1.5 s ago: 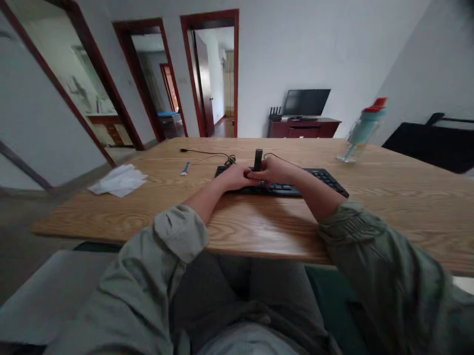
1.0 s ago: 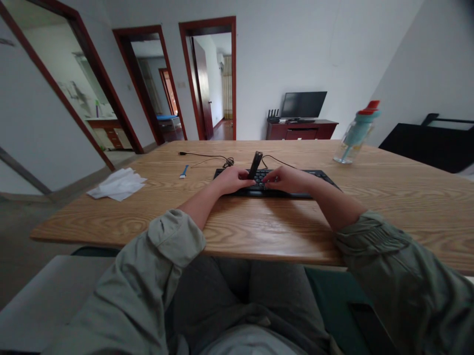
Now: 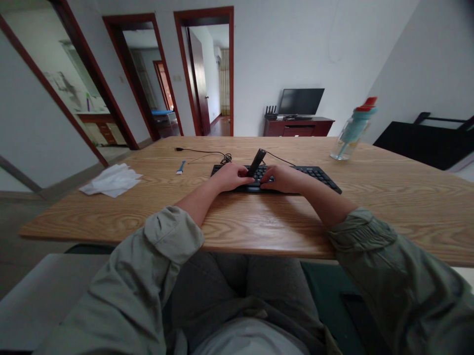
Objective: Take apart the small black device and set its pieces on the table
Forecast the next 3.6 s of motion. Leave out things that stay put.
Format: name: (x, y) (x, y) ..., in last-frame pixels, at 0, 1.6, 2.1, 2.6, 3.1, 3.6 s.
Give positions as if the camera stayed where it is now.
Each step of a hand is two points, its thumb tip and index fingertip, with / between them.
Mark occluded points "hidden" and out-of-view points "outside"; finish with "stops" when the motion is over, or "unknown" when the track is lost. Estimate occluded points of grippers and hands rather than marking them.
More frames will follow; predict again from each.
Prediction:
left hand: (254, 181)/(246, 183) (253, 182)/(248, 182) (252, 182)/(248, 182) (259, 183)/(255, 183) (261, 179)/(255, 180) (259, 177)/(255, 179)

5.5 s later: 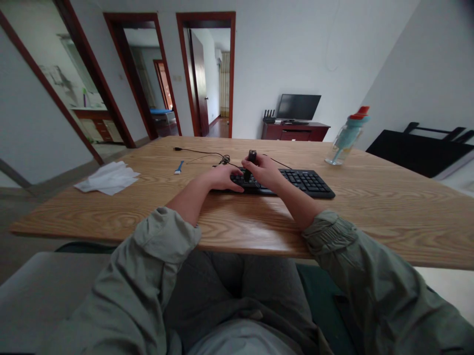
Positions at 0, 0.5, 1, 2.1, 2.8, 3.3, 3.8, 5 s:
black keycap puller tool: (250, 163) (248, 163) (249, 161) (252, 159) (250, 149) (267, 145) (287, 138) (352, 127)
long black spacebar keycap: (250, 188) (250, 188) (250, 188) (250, 188) (250, 188) (250, 188) (250, 188) (266, 187)
left hand: (239, 191)/(239, 175) (244, 196)/(243, 171) (246, 193)/(241, 173) (247, 194)/(242, 174) (248, 194)/(242, 175) (248, 193)/(243, 174) (246, 192)/(241, 173) (252, 194)/(250, 193)
right hand: (243, 161)/(244, 167) (240, 159)/(242, 163) (239, 151)/(241, 161) (244, 147)/(246, 159) (240, 137)/(242, 151) (260, 126)/(262, 138) (292, 110)/(290, 130) (356, 101)/(339, 121)

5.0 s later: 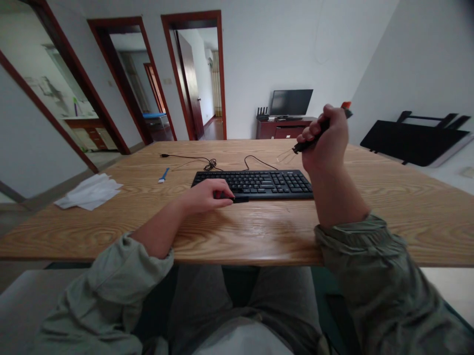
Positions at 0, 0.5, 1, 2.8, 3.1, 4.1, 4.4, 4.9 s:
black keycap puller tool: (322, 130) (315, 174) (317, 173) (323, 178) (320, 176) (306, 168) (280, 179) (327, 156)
long black spacebar keycap: (236, 199) (140, 215) (135, 213) (189, 177) (180, 176) (242, 177) (258, 180) (301, 157)
black wired keyboard: (253, 184) (253, 184) (253, 184) (257, 187) (245, 188) stops
left hand: (231, 203)/(230, 201) (141, 218)/(135, 216) (135, 218)/(130, 214) (205, 179)/(201, 185) (193, 174)/(190, 181) (250, 181)/(247, 181) (258, 184)/(257, 178) (209, 163)/(207, 161)
right hand: (323, 105)/(310, 125) (308, 178)/(307, 177) (310, 175)/(309, 174) (310, 180)/(313, 183) unknown

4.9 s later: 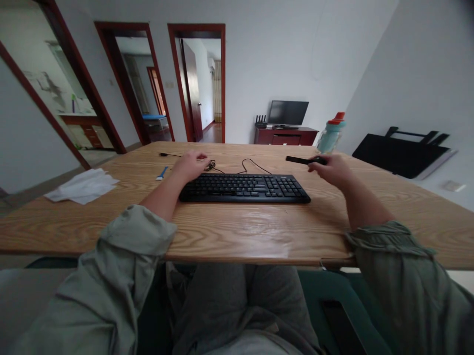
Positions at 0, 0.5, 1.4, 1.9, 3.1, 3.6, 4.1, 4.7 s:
black keycap puller tool: (323, 161) (347, 179) (312, 180) (311, 177) (310, 181) (261, 192) (257, 199) (298, 153)
long black spacebar keycap: (298, 160) (335, 190) (348, 188) stops
black wired keyboard: (244, 188) (244, 188) (247, 189) (256, 185) stops
left hand: (209, 162)/(207, 160) (195, 176)/(192, 179) (202, 180)/(195, 174) (212, 180)/(208, 170) (233, 197)/(235, 190) (224, 196)/(225, 193) (225, 198)/(225, 196) (211, 177)/(211, 171)
right hand: (308, 167)/(306, 170) (336, 183)/(339, 186) (302, 179)/(310, 187) (300, 178)/(309, 183) (300, 180)/(308, 184) (258, 197)/(253, 189) (254, 204)/(246, 192) (289, 137)/(292, 137)

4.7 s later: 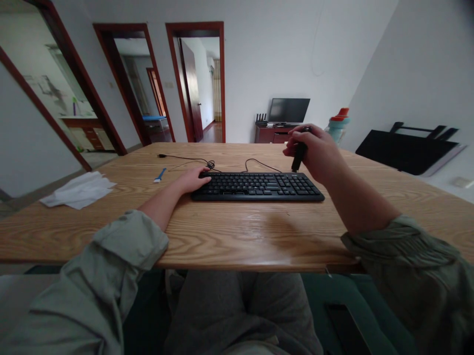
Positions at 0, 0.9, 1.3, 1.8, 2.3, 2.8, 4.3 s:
black keycap puller tool: (300, 153) (262, 167) (264, 166) (265, 168) (263, 168) (261, 168) (272, 177)
left hand: (210, 179)/(210, 172) (248, 190)/(249, 187) (246, 189)/(249, 188) (252, 194)/(251, 186) (255, 194)/(254, 181) (252, 194)/(250, 188) (251, 194)/(253, 196)
right hand: (290, 136)/(293, 136) (256, 160)/(261, 156) (259, 160)/(264, 156) (261, 160)/(265, 158) (258, 159)/(262, 158) (253, 161)/(259, 168) (260, 183)/(266, 181)

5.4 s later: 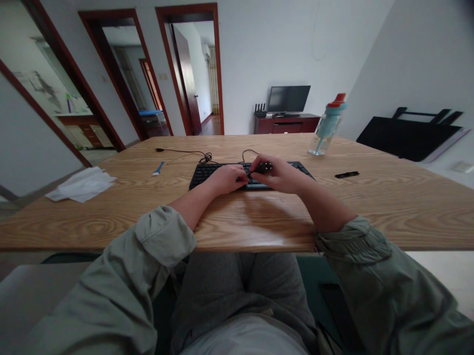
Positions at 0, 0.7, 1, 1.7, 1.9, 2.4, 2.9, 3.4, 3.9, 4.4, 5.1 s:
black keycap puller tool: (261, 169) (263, 163) (257, 161) (257, 161) (255, 160) (252, 158) (259, 156) (259, 155) (259, 155) stops
left hand: (246, 181)/(246, 184) (251, 178)/(250, 173) (250, 177)/(248, 172) (251, 178)/(246, 174) (251, 177)/(246, 173) (249, 175)/(245, 171) (254, 175)/(251, 171) (254, 175)/(248, 171) (253, 176)/(247, 173) (243, 179)/(247, 174) (246, 181)/(247, 180)
right hand: (252, 177)/(253, 173) (252, 171)/(253, 161) (257, 175)/(255, 175) (253, 179)/(247, 179) stops

